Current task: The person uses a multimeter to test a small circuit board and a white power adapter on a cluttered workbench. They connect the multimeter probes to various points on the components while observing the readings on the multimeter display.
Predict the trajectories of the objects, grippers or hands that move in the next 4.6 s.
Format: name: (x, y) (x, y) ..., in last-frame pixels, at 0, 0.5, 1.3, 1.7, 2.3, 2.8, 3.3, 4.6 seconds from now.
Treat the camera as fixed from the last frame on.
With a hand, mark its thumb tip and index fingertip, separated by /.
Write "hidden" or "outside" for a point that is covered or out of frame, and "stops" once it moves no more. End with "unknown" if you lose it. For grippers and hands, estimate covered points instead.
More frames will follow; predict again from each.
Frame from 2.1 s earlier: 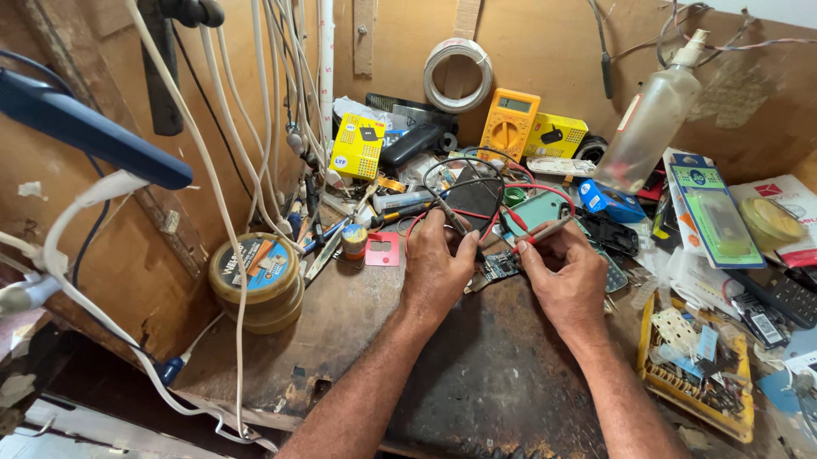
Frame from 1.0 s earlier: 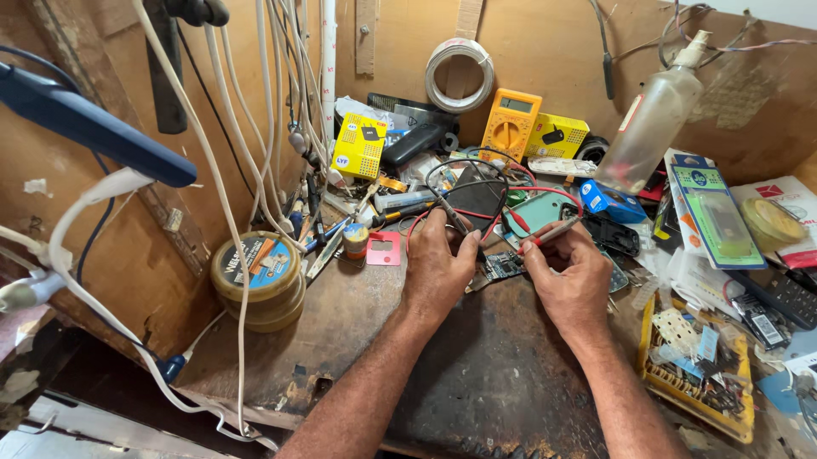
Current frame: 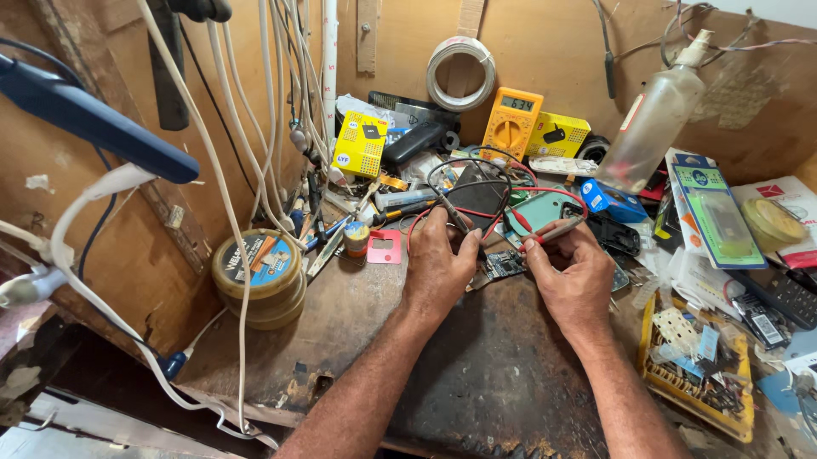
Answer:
small phone circuit board with white keypad: (499, 265) (499, 265) (499, 265) (499, 265) (499, 265) (515, 263) (511, 266) (478, 241)
red multimeter probe: (554, 231) (554, 231) (553, 231) (504, 219) (473, 182) (484, 212) (495, 246) (495, 246)
black multimeter probe: (454, 215) (454, 215) (454, 215) (466, 209) (426, 152) hidden hidden hidden
left hand: (477, 232)/(465, 226) (476, 233)/(466, 226) (477, 233)/(465, 227) (491, 232)/(479, 224) (449, 157)/(424, 156) (493, 273)/(495, 244) (488, 279)/(487, 245) (461, 229)/(479, 227)
right hand: (530, 242)/(537, 237) (530, 239)/(536, 233) (530, 239)/(536, 233) (515, 247)/(523, 231) (522, 240)/(530, 232) (551, 234)/(556, 231) (549, 234)/(553, 234) (547, 234)/(549, 239)

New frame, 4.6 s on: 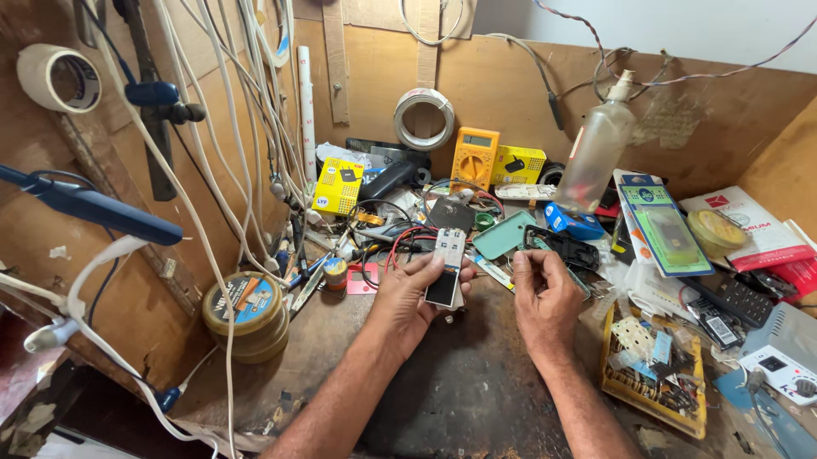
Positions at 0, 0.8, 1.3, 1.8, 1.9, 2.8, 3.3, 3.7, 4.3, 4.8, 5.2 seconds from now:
small phone circuit board with white keypad: (446, 268) (454, 303) (469, 297) (465, 298) stops
left hand: (438, 256)/(456, 253) (452, 294)/(451, 291) (468, 310)/(467, 273) (467, 311)/(459, 256) (468, 309)/(461, 255) (469, 308)/(462, 252) (470, 309)/(463, 255) (472, 307)/(462, 254) (472, 307)/(463, 254) (471, 305)/(458, 247) (471, 304)/(461, 253)
right hand: (518, 256)/(522, 260) (517, 255)/(520, 261) (516, 255)/(519, 264) (500, 265)/(499, 271) (498, 267)/(498, 270) (496, 271)/(500, 270) (495, 272)/(498, 270) (495, 272)/(498, 269) (491, 276)/(494, 269) (514, 273)/(513, 278) (507, 280)/(505, 285)

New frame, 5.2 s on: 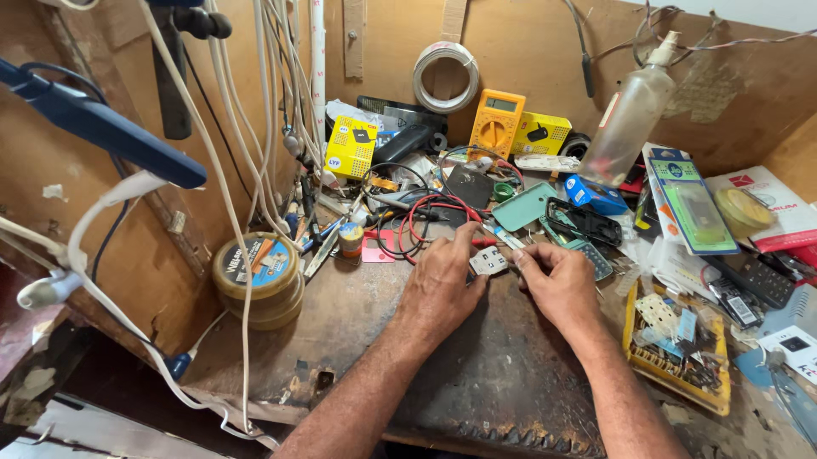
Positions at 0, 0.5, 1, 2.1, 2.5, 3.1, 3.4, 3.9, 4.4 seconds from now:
thin metal tweezers: hidden hidden hidden hidden hidden (552, 257) (557, 255) (570, 253) (524, 256)
right hand: (518, 254)/(515, 259) (515, 252)/(518, 260) (514, 252)/(512, 260) (511, 289)/(516, 289) (523, 287)/(529, 286) (559, 267)/(566, 267) (561, 265)/(571, 268) (562, 258)/(572, 255) (533, 259)/(534, 248)

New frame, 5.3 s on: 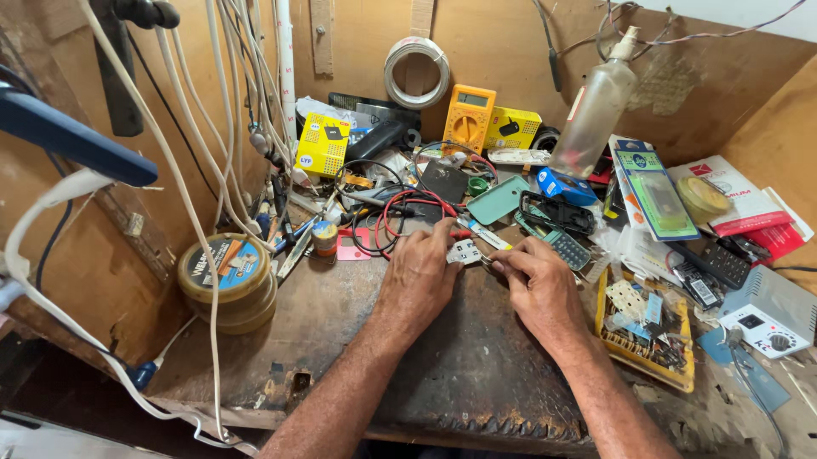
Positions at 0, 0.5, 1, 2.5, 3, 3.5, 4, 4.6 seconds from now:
right hand: (497, 268)/(492, 254) (499, 269)/(493, 255) (495, 264)/(492, 255) (501, 265)/(495, 251) (499, 262)/(495, 248) (502, 260)/(496, 250) (502, 261)/(494, 250) (513, 254)/(504, 244)

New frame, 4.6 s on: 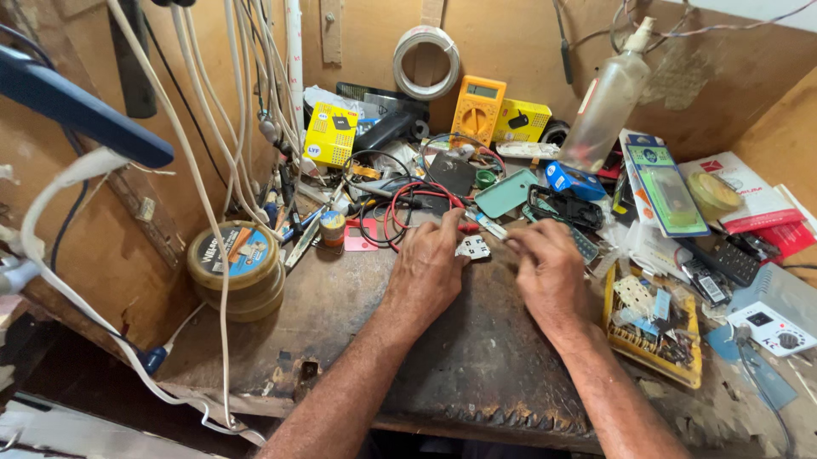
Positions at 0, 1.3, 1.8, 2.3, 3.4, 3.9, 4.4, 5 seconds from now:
right hand: (520, 248)/(510, 238) (502, 240)/(501, 237) (500, 238)/(505, 238) (494, 238)/(502, 240) (499, 240)/(501, 237) (497, 239)/(500, 235) (494, 236)/(503, 238) (485, 244)/(500, 251)

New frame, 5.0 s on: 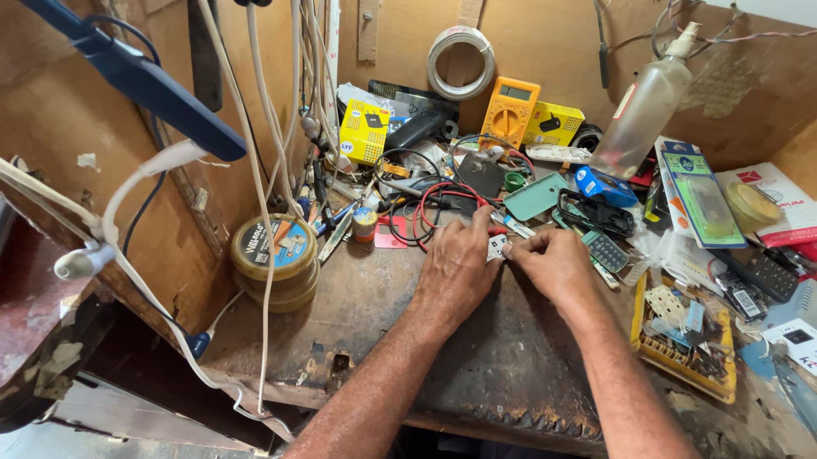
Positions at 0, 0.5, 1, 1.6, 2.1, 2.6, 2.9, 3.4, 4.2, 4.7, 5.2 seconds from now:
left hand: (494, 261)/(487, 206) (495, 261)/(486, 207) (497, 259)/(488, 209) (496, 259)/(486, 209) (496, 260)/(487, 212) (497, 260)/(488, 215) (495, 258)/(490, 214) (494, 260)/(506, 235) (495, 262)/(495, 254) (493, 261)/(489, 216) (482, 261)/(488, 206)
right hand: (508, 246)/(523, 254) (512, 246)/(522, 251) (514, 244)/(522, 248) (511, 246)/(521, 248) (511, 244)/(520, 244) (509, 243)/(517, 242) (509, 239)/(517, 233) (513, 244)/(534, 222) (516, 241)/(527, 245) (514, 244)/(520, 244) (512, 270)/(505, 244)

